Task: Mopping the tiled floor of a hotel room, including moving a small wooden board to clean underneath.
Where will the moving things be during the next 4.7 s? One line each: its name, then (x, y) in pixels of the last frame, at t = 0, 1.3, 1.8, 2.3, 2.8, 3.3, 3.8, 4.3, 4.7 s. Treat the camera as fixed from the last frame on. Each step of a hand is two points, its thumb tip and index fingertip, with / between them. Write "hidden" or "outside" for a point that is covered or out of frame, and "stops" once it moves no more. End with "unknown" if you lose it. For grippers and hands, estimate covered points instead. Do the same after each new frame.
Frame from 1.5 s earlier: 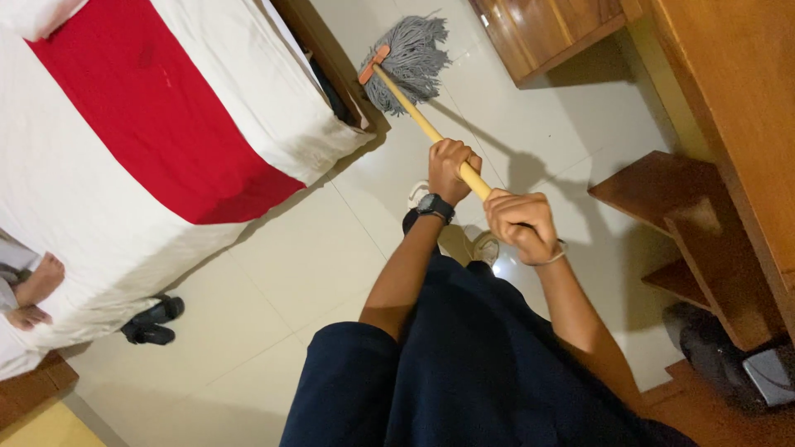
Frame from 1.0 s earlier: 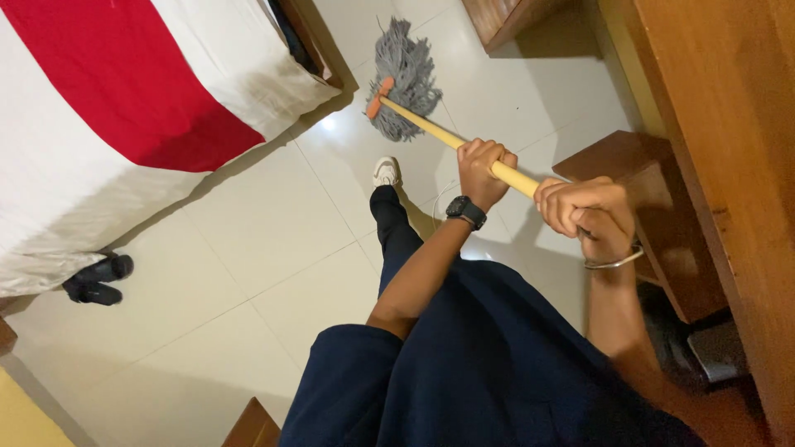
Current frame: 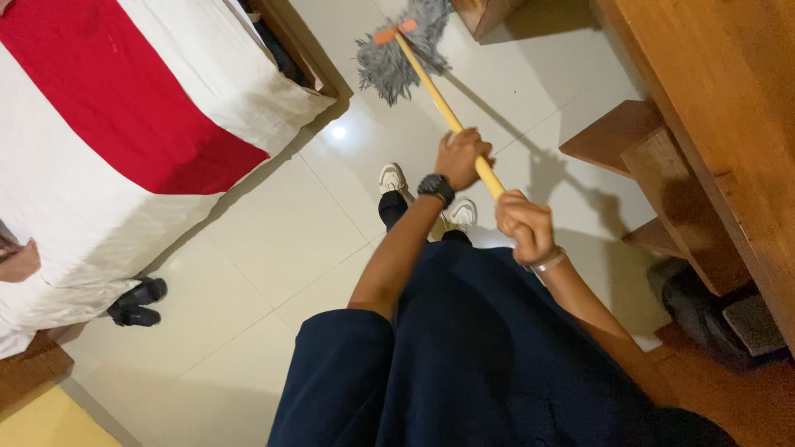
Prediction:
string mop with yellow handle: (429, 84) (445, 48) (513, 139) (489, 123) (405, 67) (398, 74) (367, 52) (426, 83) (412, 49)
left hand: (491, 161)/(484, 158) (469, 143)/(477, 125) (572, 214)/(572, 209) (545, 178)/(551, 175) (446, 103)/(436, 107) (464, 116)/(457, 135) (426, 110)/(417, 112) (521, 142)/(506, 146) (485, 106)/(477, 110)
right hand: (507, 216)/(508, 236) (494, 181)/(486, 198) (659, 263)/(643, 285) (637, 231)/(618, 246) (447, 145)/(455, 161) (474, 168)/(485, 188) (425, 149)/(438, 165) (545, 178)/(550, 199) (516, 120)/(509, 147)

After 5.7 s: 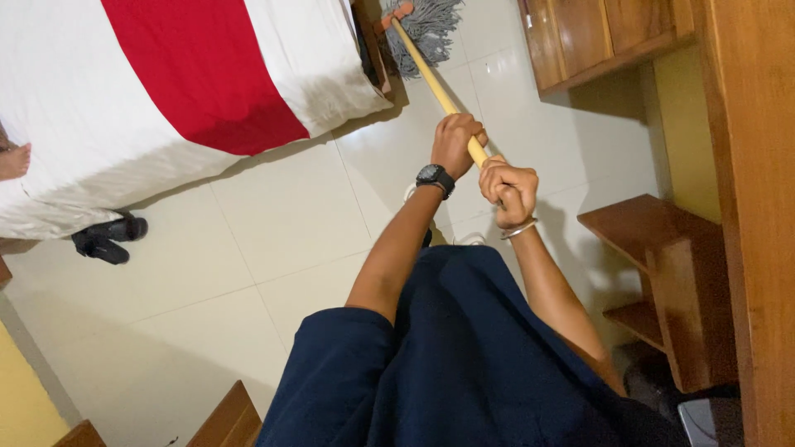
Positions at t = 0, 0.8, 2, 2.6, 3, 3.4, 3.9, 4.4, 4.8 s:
string mop with yellow handle: (425, 71) (447, 116) (457, 187) (339, 216) (386, 221) (441, 179) (498, 219) (586, 235) (600, 187)
left hand: (485, 135)/(476, 145) (493, 163)/(473, 175) (527, 232)/(514, 235) (432, 226)/(421, 233) (463, 224)/(460, 233) (487, 222)/(478, 224) (523, 278)/(507, 267) (551, 276)/(526, 266) (560, 231)/(550, 220)
right hand: (493, 183)/(494, 203) (481, 219)/(491, 237) (573, 299)/(564, 309) (474, 263)/(481, 276) (549, 268)/(551, 290) (508, 301)/(506, 323) (534, 389)/(521, 404) (469, 442)/outside (525, 266)/(518, 283)

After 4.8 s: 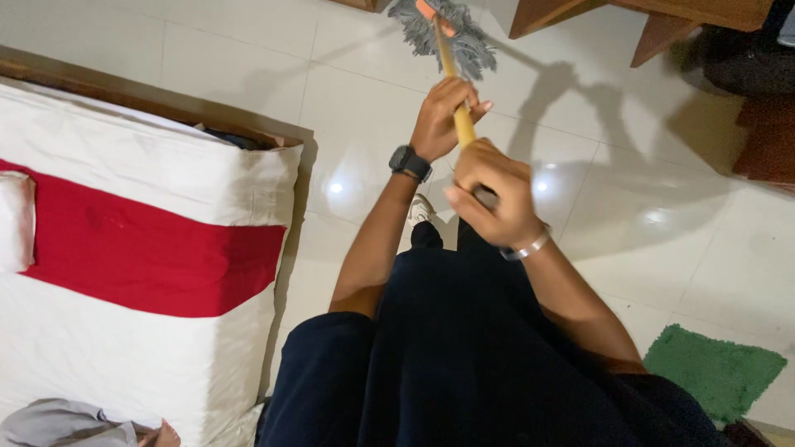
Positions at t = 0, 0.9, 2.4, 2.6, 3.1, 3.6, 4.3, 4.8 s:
string mop with yellow handle: (447, 60) (429, 26) (478, 26) (480, 34) (505, 126) (499, 105) (476, 115) (487, 134)
left hand: (491, 109)/(474, 112) (456, 112)/(445, 103) (500, 121)/(483, 124) (503, 136)/(488, 138) (567, 203)/(554, 204) (551, 154)/(537, 159) (548, 130)/(537, 145) (565, 131)/(550, 147)
right hand: (449, 190)/(466, 204) (425, 144)/(438, 156) (464, 168)/(475, 186) (473, 182)/(482, 200) (611, 254)/(593, 271) (590, 191)/(572, 213) (605, 144)/(597, 171) (740, 172)/(743, 182)

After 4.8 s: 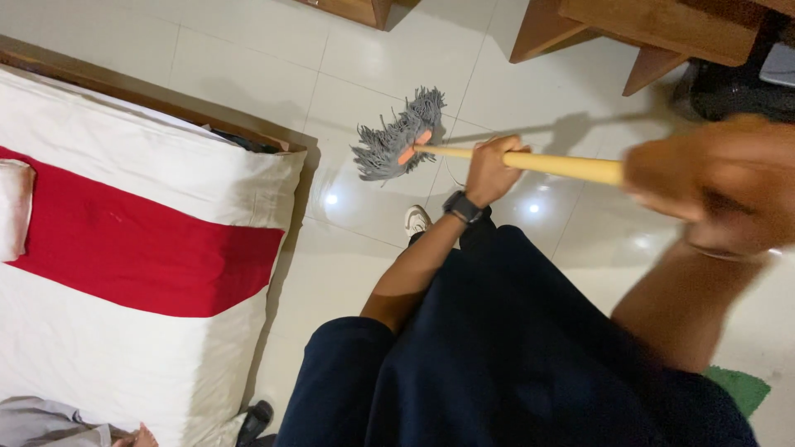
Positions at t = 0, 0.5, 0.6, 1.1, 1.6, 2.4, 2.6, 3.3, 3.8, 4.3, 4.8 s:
string mop with yellow handle: (456, 151) (460, 98) (448, 83) (409, 62) (408, 29) (484, 81) (504, 104) (480, 145) (474, 177) (463, 154) (475, 110)
left hand: (530, 151)/(517, 165) (571, 121)/(550, 141) (541, 108)/(521, 126) (478, 125)/(460, 126) (456, 117)/(437, 121) (514, 180)/(506, 178) (547, 181)/(535, 179) (569, 193)/(570, 190) (574, 201)/(560, 206) (538, 200)/(524, 200) (516, 185)/(504, 186)
right hand: (678, 194)/(683, 203) (761, 242)/(755, 258) (666, 227)/(662, 241) (449, 152)/(461, 171) (425, 151)/(436, 164) (508, 203)/(511, 223) (552, 206)/(548, 222) (654, 196)/(646, 215) (658, 197)/(653, 220) (535, 241)/(548, 257) (520, 224)/(520, 239)

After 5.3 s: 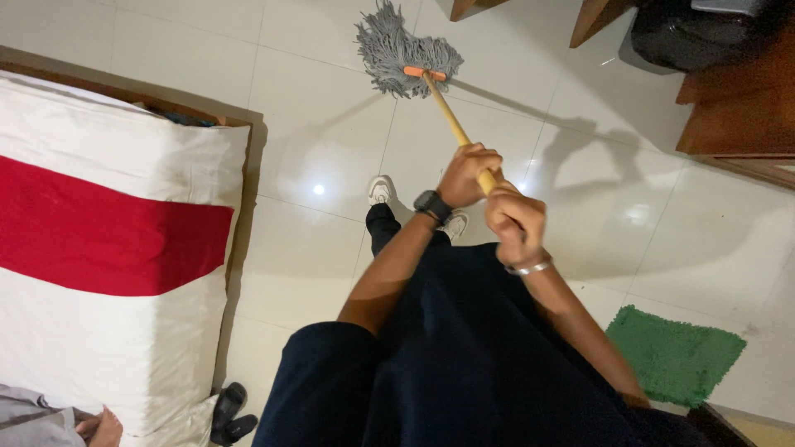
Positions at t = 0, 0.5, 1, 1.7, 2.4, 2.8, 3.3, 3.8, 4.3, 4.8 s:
string mop with yellow handle: (447, 113) (446, 81) (423, 128) (424, 71) (452, 18) (458, 12) (482, 21) (458, 52) (376, 89) (309, 97)
left hand: (507, 185)/(487, 180) (485, 158)/(469, 162) (480, 199)/(473, 189) (512, 116)/(500, 114) (519, 94)/(508, 82) (517, 97)/(530, 77) (529, 116)/(527, 97) (538, 107)/(528, 107) (468, 111)/(459, 115) (389, 122)/(377, 134)
right hand: (494, 208)/(497, 232) (459, 201)/(467, 217) (472, 245)/(492, 251) (523, 151)/(535, 169) (513, 134)/(523, 151) (546, 120)/(527, 157) (548, 132)/(525, 166) (597, 90)/(582, 125) (525, 79)/(509, 112) (395, 138)/(402, 174)

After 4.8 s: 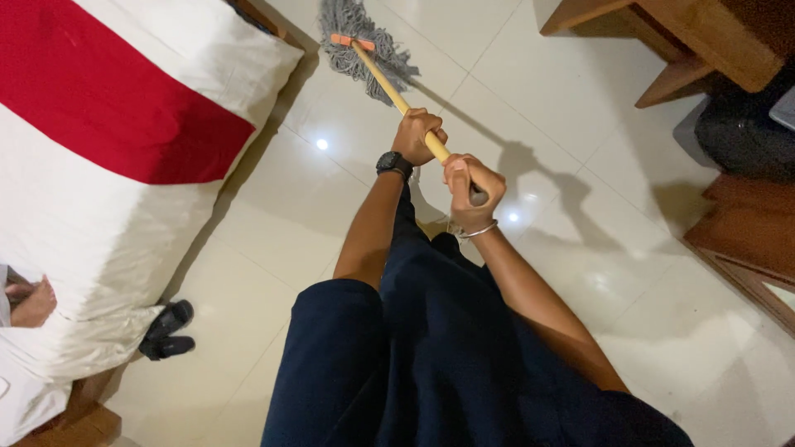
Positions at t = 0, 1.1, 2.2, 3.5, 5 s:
string mop with yellow handle: (383, 82) (473, 60) outside (465, 34) (508, 57)
left hand: (444, 131)/(429, 138) (510, 125)/(493, 125) (486, 73)/(477, 71) (495, 137)/(483, 127) (545, 133)/(530, 128)
right hand: (459, 156)/(451, 191) (474, 154)/(482, 189) (442, 105)/(460, 127) (462, 151)/(451, 179) (545, 182)/(547, 207)

